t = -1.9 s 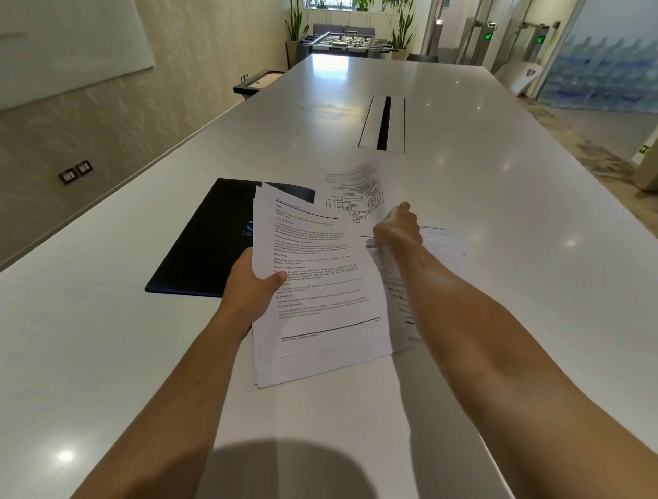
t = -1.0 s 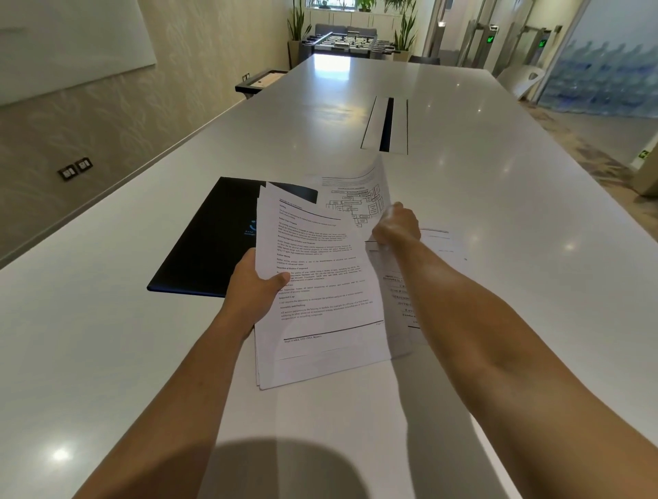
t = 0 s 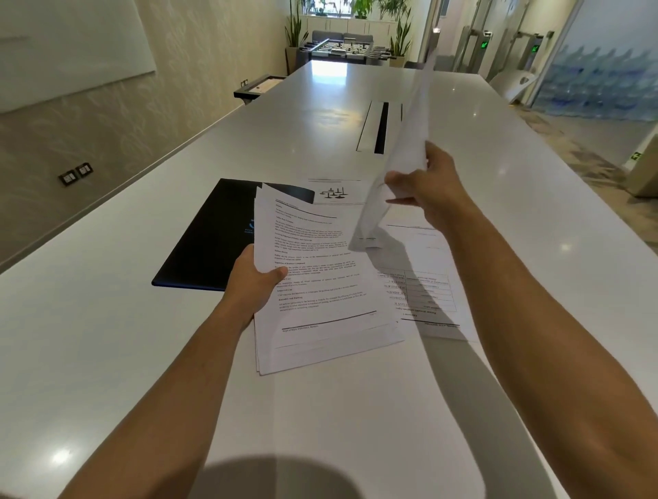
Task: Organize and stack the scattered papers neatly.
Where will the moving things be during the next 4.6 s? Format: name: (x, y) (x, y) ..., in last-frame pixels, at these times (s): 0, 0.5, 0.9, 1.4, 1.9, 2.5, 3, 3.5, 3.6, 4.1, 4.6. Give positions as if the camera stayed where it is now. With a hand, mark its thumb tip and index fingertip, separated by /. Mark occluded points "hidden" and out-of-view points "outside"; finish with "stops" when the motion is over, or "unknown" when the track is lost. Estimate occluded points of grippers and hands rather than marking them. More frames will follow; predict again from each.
stack of printed papers: (319, 276) (323, 327) (317, 285) (316, 281) (319, 281) (317, 283) (317, 283) (355, 293) (363, 297) (354, 326) (361, 302)
sheet with a box diagram: (403, 159) (327, 249) (316, 279) (315, 276) (318, 277) (316, 278) (316, 278) (355, 287) (361, 290) hidden hidden
sheet with small black drawings: (337, 203) (337, 203) (337, 203) (337, 203) (337, 203) (337, 203) (362, 208) (419, 116) (404, 124) (369, 271) (365, 275)
sheet with a printed table: (416, 276) (416, 276) (416, 276) (416, 276) (421, 275) (405, 256) (417, 243) (563, 201) (573, 203) (546, 396) (558, 393)
left hand: (286, 267)/(273, 246) (285, 256)/(274, 243) (285, 260)/(268, 249) (286, 267)/(266, 246) (287, 267)/(267, 244) (286, 268)/(267, 246) (286, 266)/(267, 246) (328, 272)/(313, 248) (338, 273)/(323, 251) (310, 221)/(342, 240) (340, 278)/(331, 253)
right hand: (384, 177)/(399, 149) (372, 287)/(378, 254) (359, 297)/(364, 282) (413, 266)/(458, 250) (407, 250)/(427, 242) (379, 238)/(409, 226) (406, 227)/(420, 208) (465, 147)/(474, 117) (486, 142)/(489, 114) (442, 294)/(450, 263) (490, 263)/(499, 250)

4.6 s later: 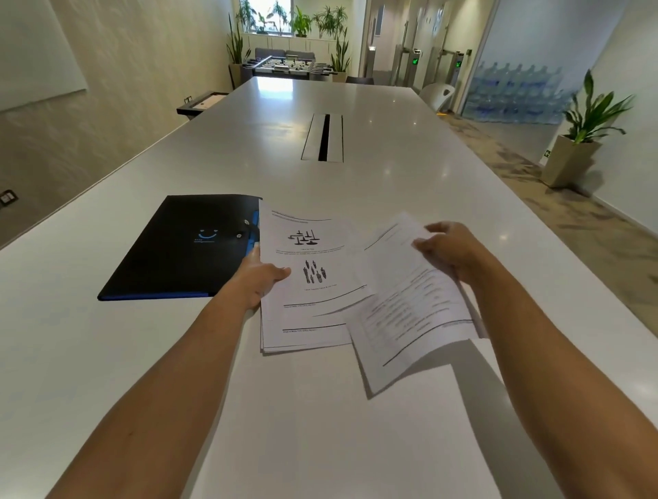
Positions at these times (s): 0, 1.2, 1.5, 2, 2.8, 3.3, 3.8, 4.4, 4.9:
stack of printed papers: (311, 293) (323, 283) (331, 259) (371, 155) (362, 211) stops
sheet with a printed table: (406, 298) (325, 280) (339, 254) hidden hidden hidden hidden hidden hidden
left hand: (289, 273)/(280, 252) (296, 272)/(277, 248) (302, 257)/(286, 224) (327, 161)/(293, 120) (312, 160)/(311, 154) (325, 152)/(298, 122) (318, 144)/(303, 147) (307, 135)/(278, 114) (327, 169)/(325, 171)
right hand: (415, 245)/(423, 233) (367, 260)/(372, 252) (373, 252)/(373, 252) (412, 160)/(434, 132) (410, 196)/(423, 167) stops

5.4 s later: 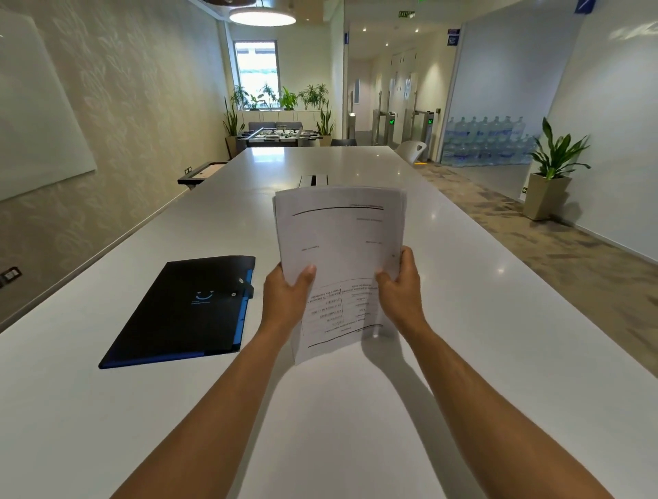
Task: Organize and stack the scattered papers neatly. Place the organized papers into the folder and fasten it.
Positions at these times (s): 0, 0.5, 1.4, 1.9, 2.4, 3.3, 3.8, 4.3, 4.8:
stack of printed papers: (341, 270) (342, 265) (348, 272) (360, 275) (355, 294) (355, 286) (346, 255) (340, 271) (333, 267)
left hand: (311, 262)/(306, 260) (317, 274)/(309, 274) (307, 283)/(292, 277) (299, 264)/(290, 243) (293, 296)/(278, 277) (297, 277)/(288, 267) (297, 276)/(281, 270) (276, 295)/(275, 296) (252, 288)/(238, 283)
right hand: (380, 270)/(385, 252) (377, 285)/(383, 268) (399, 290)/(403, 272) (412, 271)/(416, 253) (411, 298)/(418, 273) (410, 284)/(413, 271) (370, 281)/(374, 266) (356, 284)/(372, 271) (350, 278)/(366, 266)

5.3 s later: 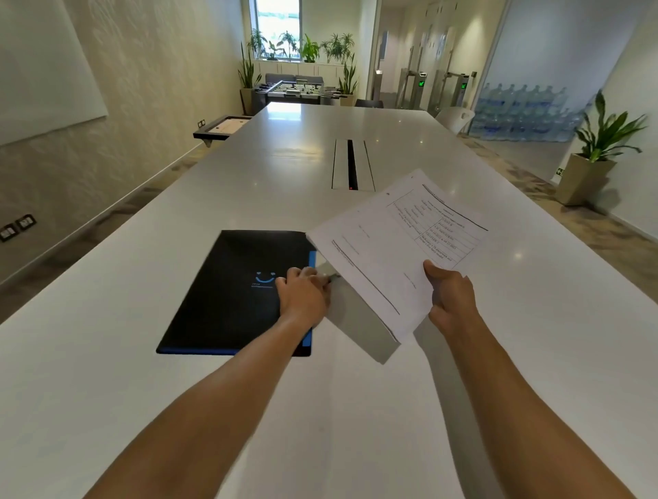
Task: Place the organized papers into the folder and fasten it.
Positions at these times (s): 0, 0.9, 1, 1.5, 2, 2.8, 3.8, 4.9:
stack of printed papers: (399, 250) (399, 266) (400, 265) (398, 267) (397, 267) (400, 270) (407, 265) (446, 256)
black and blue expanding folder: (245, 288) (306, 314) (306, 314) (305, 315) (305, 315) (306, 315) (315, 306) (311, 281)
left hand: (329, 283)/(324, 277) (368, 312)/(353, 280) (372, 315)/(351, 276) (376, 323)/(358, 284) (384, 332)/(375, 291) (369, 329)/(371, 305) (363, 316)/(359, 292) (323, 239)/(307, 251)
right hand: (423, 267)/(430, 254) (412, 280)/(421, 268) (412, 280)/(425, 267) (413, 281)/(425, 270) (411, 279)/(428, 266) (411, 280)/(428, 267) (414, 283)/(426, 272) (452, 266)/(460, 250)

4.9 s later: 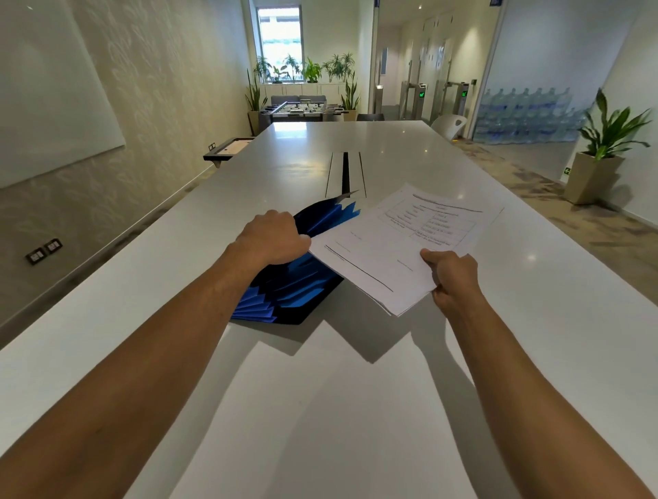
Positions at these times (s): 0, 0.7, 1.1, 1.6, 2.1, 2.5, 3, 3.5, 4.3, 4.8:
stack of printed papers: (404, 245) (391, 247) (363, 264) (353, 266) (345, 294) (363, 304) (375, 332) hidden hidden hidden
black and blue expanding folder: (288, 273) (298, 288) (297, 297) (307, 296) (338, 298) (340, 292) (331, 295) (340, 299) (354, 303) (355, 301)
left hand: (300, 237)/(285, 247) (320, 298)/(311, 252) (314, 280)/(323, 260) (322, 262)/(330, 256) (346, 262)/(354, 263) (358, 267)/(364, 265) (379, 287)/(381, 285) (400, 316)/(383, 314) (411, 327)/(390, 306) (382, 311)/(378, 293)
right hand: (418, 256)/(428, 242) (415, 243)/(410, 226) (394, 258)/(388, 242) (384, 252)/(383, 237) (358, 262)/(356, 255) (366, 260)/(383, 247) (395, 279)/(391, 271) (417, 285)/(424, 272) (408, 278)/(412, 273) (396, 291)/(393, 286)

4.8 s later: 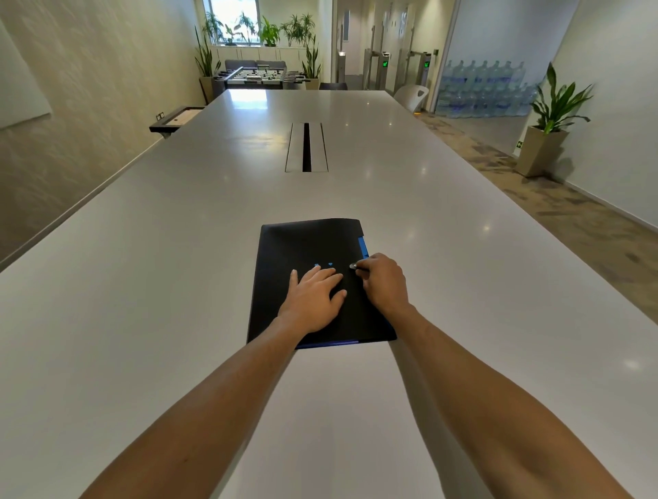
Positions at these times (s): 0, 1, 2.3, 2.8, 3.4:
black and blue expanding folder: (317, 280) (314, 280) (304, 223) (310, 202) (309, 201)
left hand: (344, 288)/(340, 270) (332, 284)/(327, 272) (265, 212)/(263, 209) (271, 202)/(274, 197) (273, 201)/(272, 202)
right hand: (358, 268)/(355, 263) (356, 275)/(355, 267) (347, 224)/(358, 217) (344, 202)/(355, 199) (340, 199)/(350, 199)

